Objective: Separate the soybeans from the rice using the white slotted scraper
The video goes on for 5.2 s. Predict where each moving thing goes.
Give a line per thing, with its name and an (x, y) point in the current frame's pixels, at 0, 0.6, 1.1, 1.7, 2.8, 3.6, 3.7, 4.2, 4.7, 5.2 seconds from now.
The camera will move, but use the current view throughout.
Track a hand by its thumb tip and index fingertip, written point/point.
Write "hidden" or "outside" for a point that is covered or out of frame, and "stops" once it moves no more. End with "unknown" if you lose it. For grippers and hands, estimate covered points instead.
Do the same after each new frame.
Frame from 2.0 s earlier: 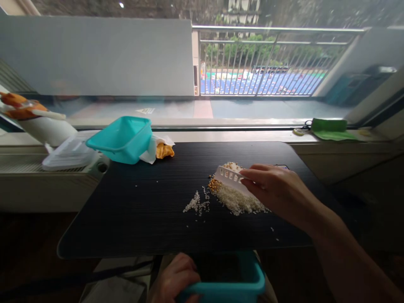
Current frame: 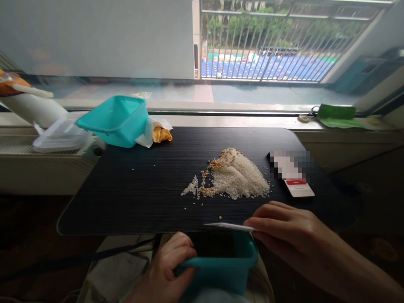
white slotted scraper: (235, 227) (250, 213) (248, 198) (244, 196) (263, 221) (229, 232) (236, 209) (236, 189) (237, 194) (243, 205)
right hand: (256, 231)/(244, 237) (266, 216)/(254, 217) (262, 200)/(251, 201) (254, 196)/(244, 197) (279, 228)/(271, 229) (246, 224)/(236, 231) (250, 210)/(239, 214) (246, 187)/(240, 191) (247, 191)/(240, 195) (253, 205)/(247, 210)

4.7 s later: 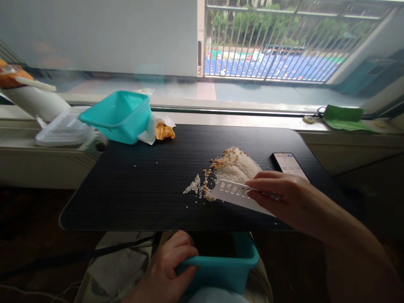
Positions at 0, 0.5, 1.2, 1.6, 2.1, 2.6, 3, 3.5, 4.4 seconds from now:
white slotted scraper: (240, 194) (246, 206) (238, 199) (236, 193) (233, 204) (229, 213) (177, 205) (214, 228) (245, 174)
teal container with beans: (218, 262) (218, 262) (217, 263) (217, 262) (217, 262) (206, 261) (184, 258) (201, 261) (210, 259)
left hand: (194, 259)/(200, 270) (193, 259)/(199, 270) (193, 260)/(199, 269) (194, 260)/(199, 271) (191, 261)/(198, 270) (180, 258)/(186, 268) (161, 258)/(166, 265) (177, 260)/(183, 268) (187, 257)/(192, 267)
right hand: (251, 192)/(243, 195) (257, 206)/(251, 211) (250, 201)/(243, 206) (245, 193)/(238, 197) (246, 202)/(237, 206) (241, 212)/(233, 219) (191, 208)/(196, 219) (227, 224)/(227, 240) (247, 162)/(243, 170)

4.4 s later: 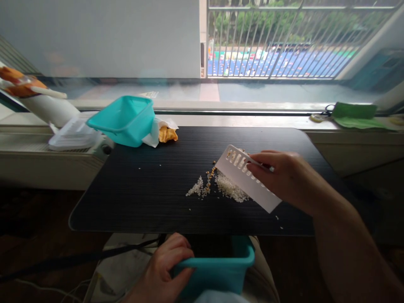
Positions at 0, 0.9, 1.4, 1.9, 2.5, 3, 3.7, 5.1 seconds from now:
white slotted scraper: (248, 177) (223, 170) (243, 188) (252, 224) (248, 197) (242, 198) (251, 197) (235, 190)
right hand: (250, 164)/(247, 172) (233, 168)/(232, 176) (257, 189)/(249, 191) (266, 227)/(261, 236) (257, 194)/(250, 199) (254, 197)/(254, 208) (265, 197)/(257, 200) (245, 187)/(239, 192)

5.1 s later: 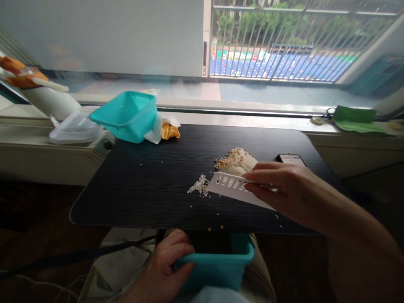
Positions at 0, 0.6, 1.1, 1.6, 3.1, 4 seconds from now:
white slotted scraper: (237, 188) (239, 189) (236, 201) (247, 208) (247, 229) (357, 233)
right hand: (247, 185)/(241, 190) (248, 186)/(246, 193) (247, 195)/(243, 204) (259, 208)/(252, 213) (267, 220)/(259, 228) (391, 255)/(368, 234)

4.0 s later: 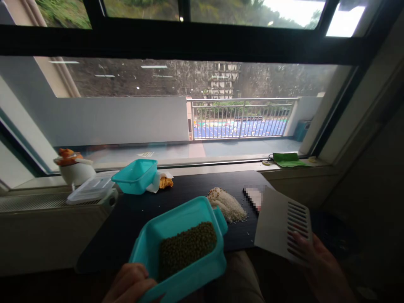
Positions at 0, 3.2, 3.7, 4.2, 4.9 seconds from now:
white slotted scraper: (283, 225) (202, 202) (205, 206) (205, 207) (208, 211)
teal container with beans: hidden hidden hidden outside (203, 299)
right hand: (292, 229)/(292, 225) (214, 195)/(208, 201) (217, 196)/(211, 203) (217, 196)/(211, 201) (224, 207)/(216, 210)

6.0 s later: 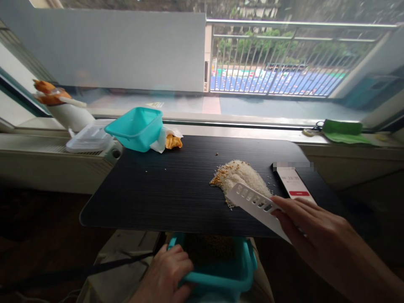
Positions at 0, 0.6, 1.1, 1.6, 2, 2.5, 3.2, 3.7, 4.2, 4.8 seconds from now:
white slotted scraper: (259, 208) (256, 209) (248, 222) (226, 178) (230, 188) (241, 196) (247, 191) (243, 196) (232, 231) (228, 146)
left hand: (182, 281)/(185, 284) (185, 280)/(187, 285) (187, 285)/(188, 286) (186, 280)/(189, 281) (186, 278)/(190, 280) (187, 278)/(192, 279) (184, 279)/(192, 281) (185, 278)/(191, 280) (184, 276)/(190, 276) (187, 274)/(187, 273)
right hand: (283, 212)/(267, 204) (279, 215)/(264, 210) (271, 221)/(255, 222) (246, 184)/(238, 188) (250, 192)/(245, 198) (262, 196)/(250, 197) (265, 194)/(254, 194) (260, 196)/(249, 198) (255, 223)/(243, 229) (237, 140)/(232, 143)

